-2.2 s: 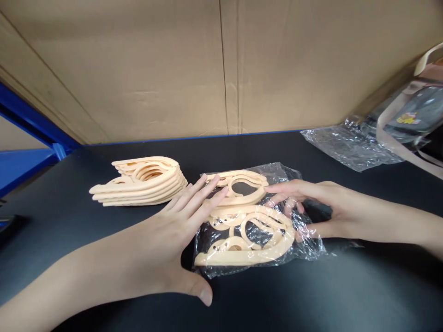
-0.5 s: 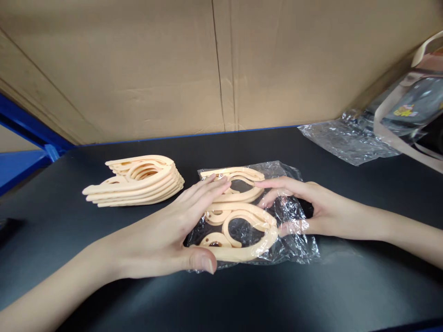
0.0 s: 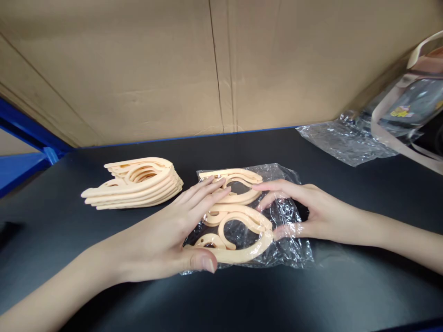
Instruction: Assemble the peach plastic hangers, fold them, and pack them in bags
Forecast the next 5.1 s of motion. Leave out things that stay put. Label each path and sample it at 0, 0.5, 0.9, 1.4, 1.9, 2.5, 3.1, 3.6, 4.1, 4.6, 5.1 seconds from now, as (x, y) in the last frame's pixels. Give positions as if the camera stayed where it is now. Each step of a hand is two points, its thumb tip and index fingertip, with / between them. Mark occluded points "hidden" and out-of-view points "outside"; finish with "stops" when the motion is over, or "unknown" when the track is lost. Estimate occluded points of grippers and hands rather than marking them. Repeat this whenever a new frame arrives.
clear plastic bag: (249, 218) (240, 222) (244, 222) (244, 222) (244, 222) (244, 222) (246, 222) (247, 222) (242, 224) (239, 225) (237, 225)
peach folding hanger: (231, 186) (222, 188) stops
peach folding hanger: (133, 176) (133, 176) (133, 176) (130, 176) (181, 172) (252, 237) (343, 168) (304, 195) (259, 196) (242, 206) (235, 206)
left hand: (212, 269)/(227, 190) (223, 249)/(223, 193) (168, 194)/(169, 148) (145, 184)/(143, 155) (193, 192)/(179, 137) (253, 258)/(258, 201) (214, 202)/(221, 179) (219, 213)/(224, 178) (225, 222)/(224, 173) (227, 224)/(231, 180) (226, 234)/(232, 184)
right hand: (275, 241)/(250, 190) (288, 209)/(254, 182) (296, 191)/(272, 171) (291, 196)/(266, 180) (289, 205)/(272, 194) (266, 262)/(249, 221) (352, 185)/(321, 140) (319, 211)/(290, 175) (288, 216)/(269, 161) (278, 206)/(264, 166) (274, 209)/(262, 171)

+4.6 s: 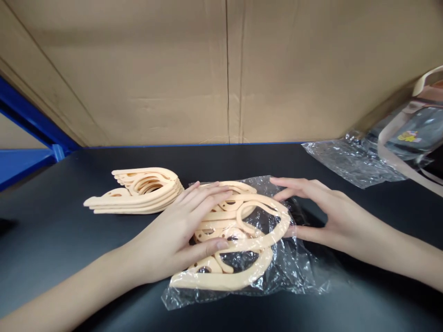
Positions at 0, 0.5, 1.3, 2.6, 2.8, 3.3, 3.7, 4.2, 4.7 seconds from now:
clear plastic bag: (241, 243) (239, 242) (240, 243) (251, 243) (251, 241) (250, 252) (245, 242) (243, 238) (239, 235)
peach folding hanger: (223, 197) (223, 197) (223, 197) (223, 197) (223, 197) (243, 203) (235, 196) stops
peach folding hanger: (224, 261) (224, 261) (224, 261) (232, 258) (230, 257) hidden hidden hidden (230, 253)
peach folding hanger: (246, 223) (239, 223) (241, 227) (232, 219) (229, 217) (248, 229) (235, 225) (235, 220) (233, 218)
left hand: (229, 242)/(236, 194) (226, 252)/(237, 198) (223, 249)/(234, 196) (249, 288)/(266, 228) (285, 322)/(287, 250) outside/(310, 284) (298, 317)/(341, 309) (291, 299)/(305, 287) (292, 317)/(278, 295)
right hand: (284, 225)/(270, 182) (280, 228)/(268, 187) (276, 246)/(264, 204) (289, 199)/(281, 170) (284, 198)/(283, 182) (289, 192)/(291, 214) (271, 224)/(249, 208) (268, 220)/(250, 195) (268, 219)/(247, 196)

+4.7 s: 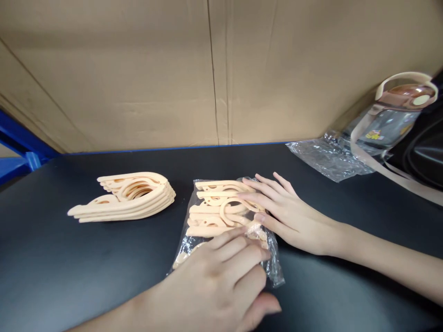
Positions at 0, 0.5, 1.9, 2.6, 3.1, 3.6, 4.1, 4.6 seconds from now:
clear plastic bag: (228, 231) (229, 230) (228, 158) stops
clear plastic bag: (330, 157) (330, 157) (311, 244) (260, 252) (260, 249) (255, 246) (255, 251) (256, 252)
peach folding hanger: (223, 194) (224, 193) (218, 148) stops
peach folding hanger: (221, 249) (227, 245) (216, 167) stops
peach folding hanger: (223, 217) (224, 216) (218, 154) stops
left hand: (275, 298)/(265, 282) (254, 263)/(265, 229) (255, 235)/(279, 206) (223, 254)/(238, 230) (212, 293)/(238, 233) (213, 323)/(227, 226) (217, 326)/(210, 209) (217, 324)/(220, 208)

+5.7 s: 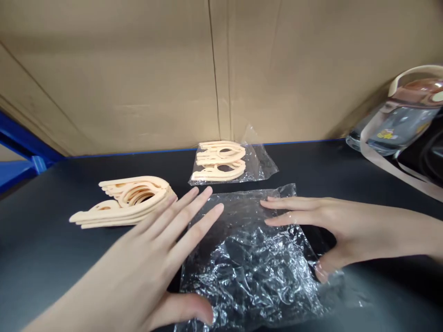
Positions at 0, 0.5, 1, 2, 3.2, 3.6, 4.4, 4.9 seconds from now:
clear plastic bag: (253, 260) (247, 261) (247, 261) (247, 261) (245, 254) stops
peach folding hanger: (125, 196) (125, 196) (128, 193) (272, 244) (281, 207) (275, 206) (244, 206) (225, 209)
left hand: (211, 305)/(220, 205) (124, 216)/(128, 159) (132, 200)/(134, 162) (273, 282)/(266, 208) (239, 251)/(239, 204) unknown
right hand: (320, 278)/(268, 220) (297, 217)/(287, 216) (297, 211)/(285, 207) (289, 292)/(261, 201) (295, 224)/(273, 187) (301, 215)/(280, 183) (276, 208)/(261, 196) (274, 213)/(259, 197)

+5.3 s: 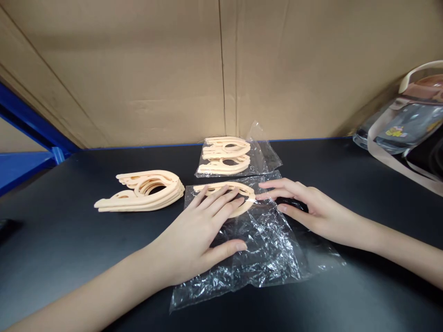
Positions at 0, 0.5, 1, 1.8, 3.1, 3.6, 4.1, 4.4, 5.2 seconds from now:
clear plastic bag: (248, 237) (246, 238) (248, 238) (248, 238) (248, 236) (250, 236) (249, 244) (247, 248) (257, 248)
peach folding hanger: (141, 187) (141, 187) (141, 187) (143, 176) (321, 199) (309, 221) (292, 229) (282, 234) (260, 248)
left hand: (248, 248)/(248, 201) (247, 245)/(252, 196) (124, 212)/(136, 160) (134, 195)/(133, 164) (210, 240)/(208, 237) (213, 242)/(215, 221) (221, 213)/(225, 199) (220, 214)/(229, 196) (237, 294)/(243, 208)
right hand: (279, 206)/(257, 197) (280, 204)/(257, 187) (292, 196)/(275, 183) (294, 198)/(278, 189) (333, 213)/(297, 180) (325, 239)/(285, 198) unknown

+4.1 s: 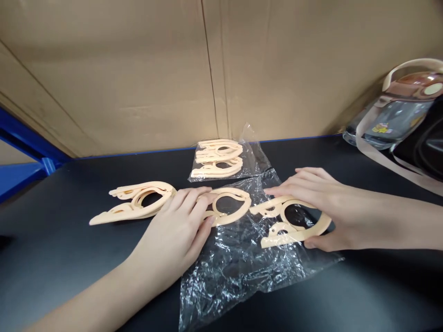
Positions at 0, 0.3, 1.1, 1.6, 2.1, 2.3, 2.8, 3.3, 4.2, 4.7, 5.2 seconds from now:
clear plastic bag: (242, 247) (241, 250) (251, 250) (249, 251) (248, 252) (248, 252) (248, 252) (248, 252) (248, 252) (248, 248) (263, 261)
peach folding hanger: (219, 207) (221, 208) (219, 208) (220, 207) (218, 208) (218, 208) (218, 208) (218, 208) (218, 208) (220, 208) (226, 218)
peach folding hanger: (283, 230) (274, 235) (253, 250) (235, 256) (230, 258) (226, 261) (226, 261) (226, 261) (226, 261) (226, 261) (234, 276)
peach folding hanger: (136, 200) (136, 200) (136, 200) (136, 200) (136, 200) (136, 200) (136, 200) (134, 188) (273, 258) (310, 184) (282, 208)
left hand: (213, 218)/(218, 204) (213, 219)/(221, 200) (231, 297)/(234, 212) (231, 299)/(236, 212) (229, 297)/(230, 203) (183, 218)/(190, 170) (130, 214)/(146, 177) (145, 200)/(145, 172) (267, 279)/(263, 241) (215, 234)/(218, 197) (207, 214)/(218, 193)

